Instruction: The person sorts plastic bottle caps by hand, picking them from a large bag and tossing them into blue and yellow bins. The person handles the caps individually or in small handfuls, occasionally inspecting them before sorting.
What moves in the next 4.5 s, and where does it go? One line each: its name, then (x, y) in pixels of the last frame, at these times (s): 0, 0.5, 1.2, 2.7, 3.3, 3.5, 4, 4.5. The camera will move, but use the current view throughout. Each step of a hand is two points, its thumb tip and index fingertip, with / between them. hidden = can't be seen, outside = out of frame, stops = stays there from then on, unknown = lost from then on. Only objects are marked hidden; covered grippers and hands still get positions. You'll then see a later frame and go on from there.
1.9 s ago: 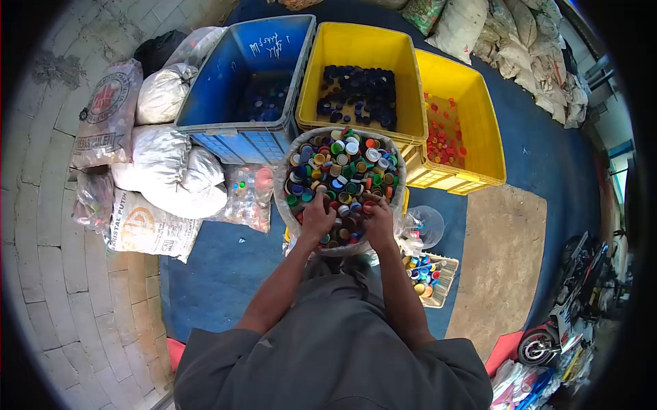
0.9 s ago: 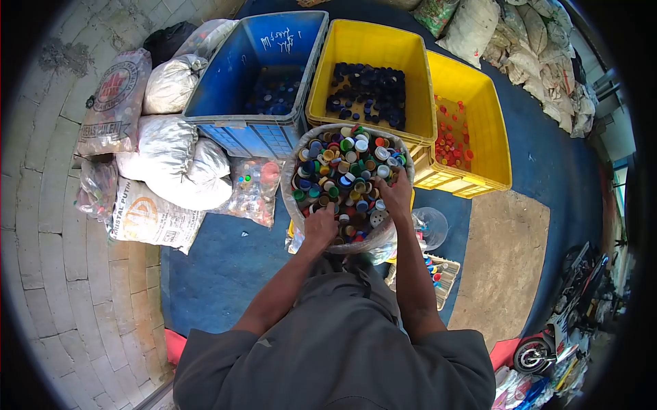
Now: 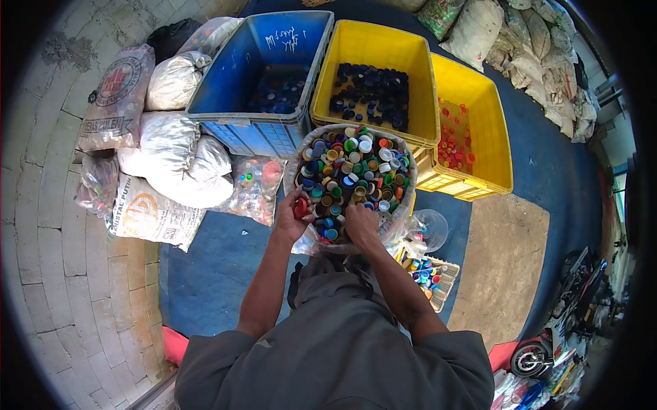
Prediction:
handful of red bottle caps: (301, 208) (316, 211) (337, 214) (334, 162) (324, 193) (324, 210) (322, 210) (327, 218)
left hand: (299, 191)/(304, 194) (330, 194)/(331, 192) (336, 193)/(347, 196) (339, 169)/(334, 152) (327, 181)/(331, 182) (336, 191)/(335, 188) (318, 191)/(331, 198) (331, 198)/(339, 197)
right hand: (351, 215)/(352, 216) (351, 213)/(354, 213) (406, 187)/(398, 195) (386, 182)/(392, 185) (377, 199)/(379, 198) (372, 208)/(375, 203) (373, 207)/(379, 204) (375, 201)/(381, 201)

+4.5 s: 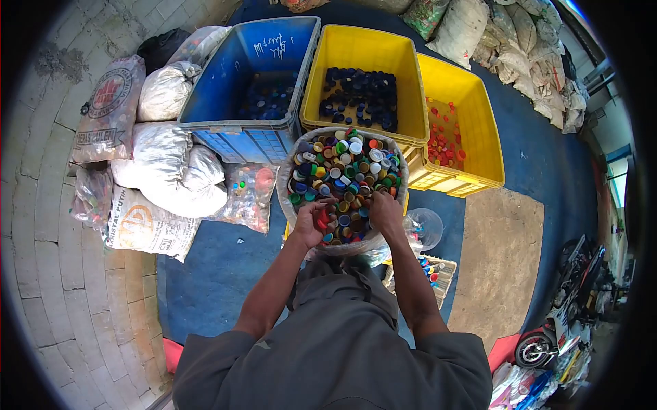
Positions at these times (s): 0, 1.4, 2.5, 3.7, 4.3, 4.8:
handful of red bottle caps: (321, 219) (341, 188) (338, 212) (335, 208) (360, 202) (421, 184)
handful of red bottle caps: hidden (389, 208) hidden (365, 193) (394, 203) (442, 199)
left hand: (324, 200)/(332, 199) (344, 173)/(348, 176) (344, 186)/(352, 193) (332, 180)/(346, 189) (353, 196)/(363, 180) (422, 183)/(422, 173)
right hand: (368, 201)/(373, 200) (391, 181)/(390, 193) (373, 145)/(385, 146) (365, 195)/(367, 189) (403, 205)/(399, 185) (439, 202)/(445, 189)

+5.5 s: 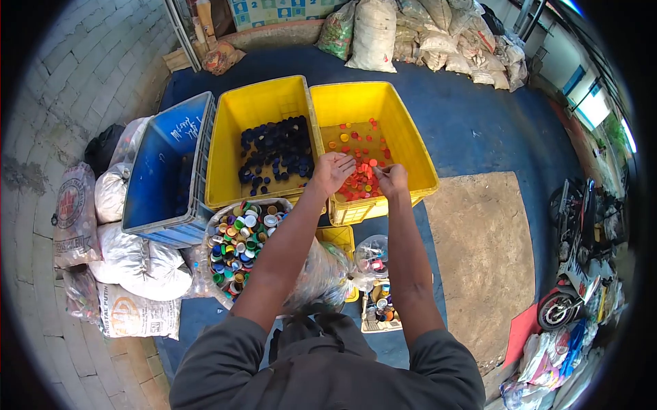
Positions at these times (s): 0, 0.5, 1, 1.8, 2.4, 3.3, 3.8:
left hand: (341, 155)/(348, 154) (215, 245)/(220, 240) (218, 271)/(225, 274) (240, 273)/(239, 270) (236, 269)/(239, 279) (230, 270)/(229, 268) (244, 288)/(238, 279)
right hand: (384, 168)/(382, 164) (331, 232)/(335, 217) (277, 260)/(275, 251) (285, 273)/(281, 264) (277, 244)/(275, 236) (273, 256)/(271, 250) (273, 279)/(274, 271)

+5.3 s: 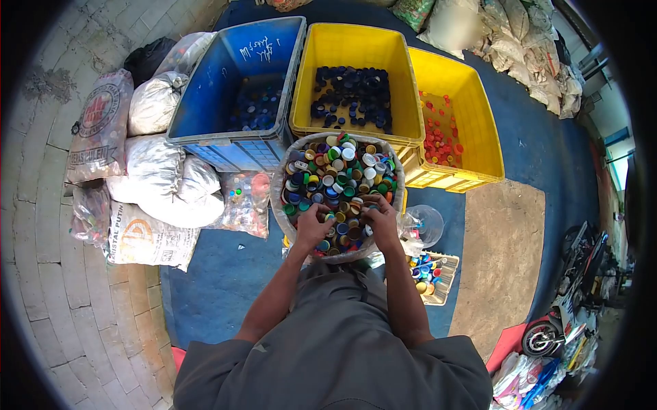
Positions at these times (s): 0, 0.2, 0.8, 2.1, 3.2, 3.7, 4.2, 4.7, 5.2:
left hand: (336, 220)/(327, 213) (335, 210)/(336, 207) (326, 204)/(331, 202) (329, 206)/(336, 204) (343, 220)/(339, 199) (339, 222)/(338, 200) (330, 220)/(334, 199) (329, 210)/(338, 203) (329, 210)/(338, 211)
right hand: (366, 209)/(363, 197) (339, 224)/(344, 201) (338, 220)/(340, 200) (334, 223)/(343, 207) (358, 205)/(346, 201) (348, 208)/(344, 203) (331, 218)/(342, 207) (334, 223)/(342, 204) (334, 225)/(340, 208)

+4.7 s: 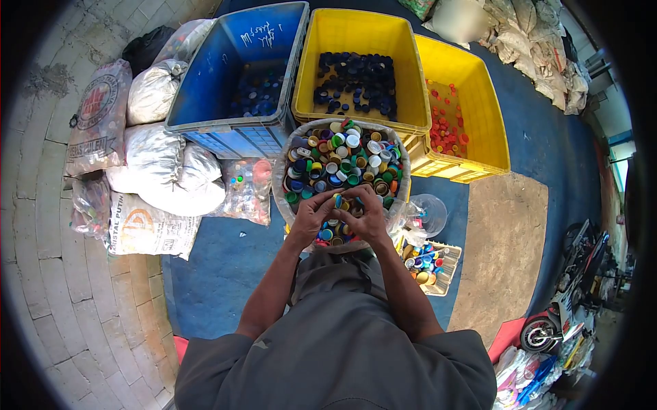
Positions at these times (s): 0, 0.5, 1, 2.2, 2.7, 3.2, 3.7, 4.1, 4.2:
gold bottle cap: (337, 202) (339, 205) (341, 208) (353, 187) (353, 187) hidden hidden hidden hidden
light blue bottle cap: (339, 202) hidden hidden (376, 206) (382, 203) hidden hidden hidden hidden
handful of blue bottle caps: hidden hidden hidden hidden (319, 187) (303, 202) hidden hidden hidden
left hand: (333, 199)/(342, 192) (333, 199)/(342, 200) (337, 197)/(345, 207) (316, 189)/(310, 173) (321, 191)/(318, 175) (300, 194)/(305, 191) (302, 201)/(303, 203) (320, 200)/(319, 199) (328, 193)/(328, 192)
right hand: (337, 212)/(346, 193) (337, 214)/(344, 197) (338, 214)/(346, 200) (379, 193)/(380, 184) (391, 189)/(384, 187) (335, 183)/(336, 176) (337, 189)/(339, 179) (338, 198)/(340, 182) (336, 202)/(342, 187)

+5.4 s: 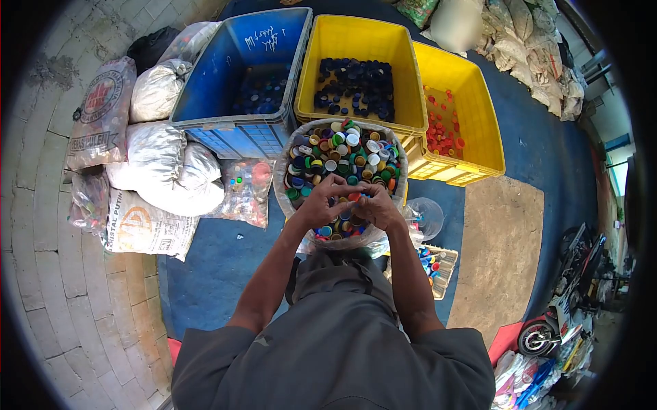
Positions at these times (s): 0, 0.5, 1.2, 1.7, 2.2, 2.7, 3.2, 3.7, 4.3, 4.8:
orange bottle cap: (354, 196) (342, 184) (321, 171) stops
handful of blue bottle caps: hidden hidden hidden (334, 189) (314, 190) (302, 193) (308, 195) (301, 197) (292, 200) (302, 194)
left hand: (352, 207)/(358, 187) (345, 190)/(342, 175) (340, 175)/(349, 181) (331, 175)/(343, 179) (310, 176)/(322, 174) (291, 176)/(303, 176) (327, 188)/(324, 189) (328, 206)/(321, 197) (289, 191)/(297, 183) (291, 182)/(306, 176)
right hand: (362, 197)/(352, 194) (356, 183)/(347, 181) (352, 187)/(355, 169) (357, 180)/(359, 173) (358, 185)/(355, 182) (325, 215)/(334, 204) (344, 196)/(346, 190) (357, 200)/(360, 192) (347, 213)/(346, 208) (353, 186)/(353, 185)

